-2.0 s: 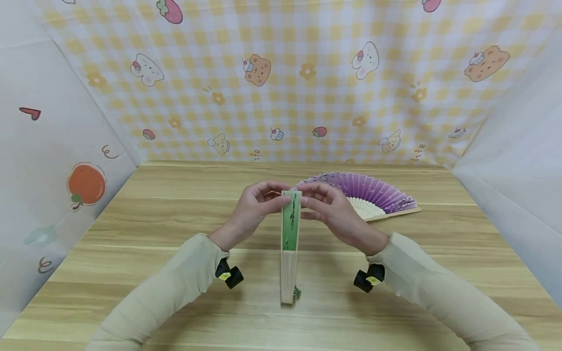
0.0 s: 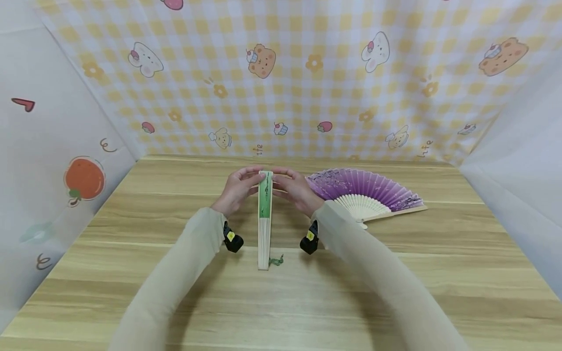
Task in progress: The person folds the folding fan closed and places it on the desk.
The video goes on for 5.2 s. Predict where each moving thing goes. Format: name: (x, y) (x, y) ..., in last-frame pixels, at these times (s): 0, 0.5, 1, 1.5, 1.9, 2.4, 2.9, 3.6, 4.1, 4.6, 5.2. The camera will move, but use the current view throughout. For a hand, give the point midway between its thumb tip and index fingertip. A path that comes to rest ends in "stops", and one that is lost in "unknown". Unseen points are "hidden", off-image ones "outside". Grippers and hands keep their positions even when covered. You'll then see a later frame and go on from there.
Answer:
left hand: (259, 172) (259, 175) (256, 179) (253, 182) (252, 186) (251, 187) (251, 186) (264, 179) (275, 182) (291, 189) (299, 188)
right hand: (268, 174) (269, 177) (265, 182) (263, 185) (262, 186) (263, 187) (265, 187) (276, 190) (300, 187) (341, 187) (391, 191)

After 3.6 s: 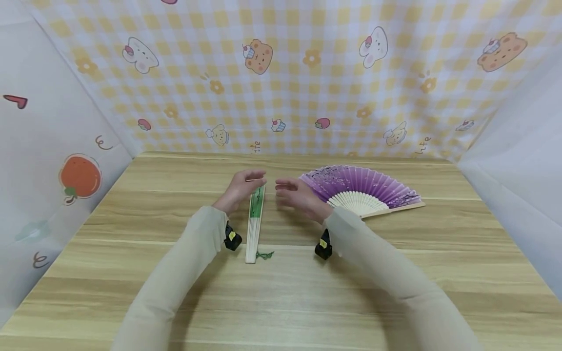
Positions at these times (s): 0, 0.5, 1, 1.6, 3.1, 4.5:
left hand: (261, 176) (272, 179) (288, 187) (297, 185) (294, 185) (293, 189)
right hand: (273, 187) (298, 185) (339, 184) (388, 188) (421, 198) (417, 203)

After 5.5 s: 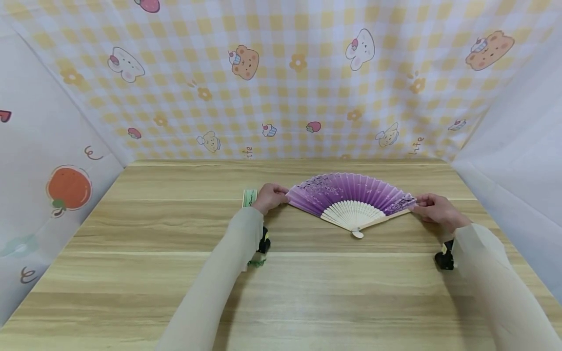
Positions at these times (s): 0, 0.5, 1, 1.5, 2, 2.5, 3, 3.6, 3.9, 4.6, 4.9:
right hand: (412, 206) (412, 207) (412, 209) (412, 208) (413, 207) (412, 204) (410, 203) (409, 199) (410, 196) (416, 199) (420, 198)

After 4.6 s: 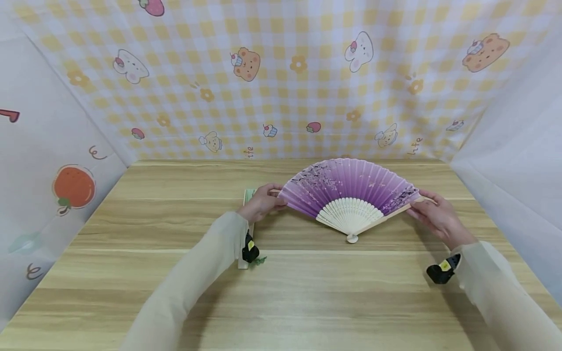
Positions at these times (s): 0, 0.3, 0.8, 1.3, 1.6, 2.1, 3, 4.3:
purple folding fan: (349, 195) (349, 192) (342, 189) (335, 186) (327, 185) (316, 184) (304, 183) (302, 191)
left hand: (283, 197) (282, 195) (273, 191) (262, 189) (253, 190) (240, 190) (226, 193) (226, 188)
right hand: (414, 198) (417, 197) (414, 192) (407, 190) (399, 188) (389, 187) (378, 186) (371, 184)

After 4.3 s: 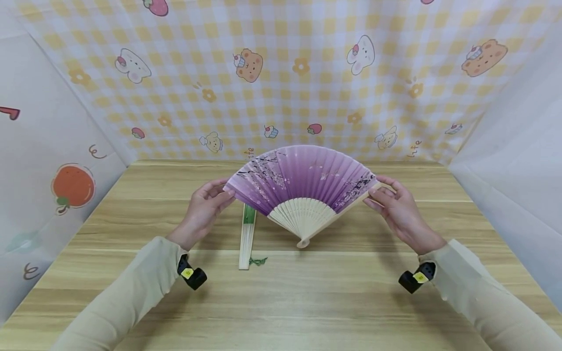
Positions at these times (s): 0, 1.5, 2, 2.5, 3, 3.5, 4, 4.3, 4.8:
purple folding fan: (302, 191) (306, 205) (309, 210) (310, 214) stops
left hand: (227, 187) (246, 186) (256, 185) (262, 184) (267, 184) (271, 184) (273, 183) stops
right hand: (370, 185) (363, 190) (361, 191) (358, 191) (355, 192) (353, 191) (352, 191) stops

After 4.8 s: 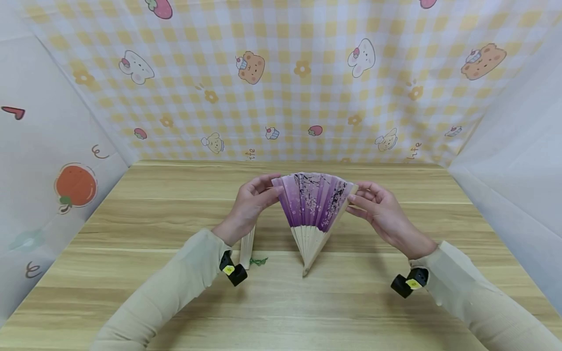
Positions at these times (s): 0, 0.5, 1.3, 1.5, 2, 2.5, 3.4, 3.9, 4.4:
left hand: (278, 183) (280, 184) (281, 184) (282, 185) (286, 187) (286, 186) (289, 187) (292, 188) (295, 189)
right hand: (349, 193) (348, 194) (346, 194) (345, 194) (344, 193) (341, 194) (338, 194) stops

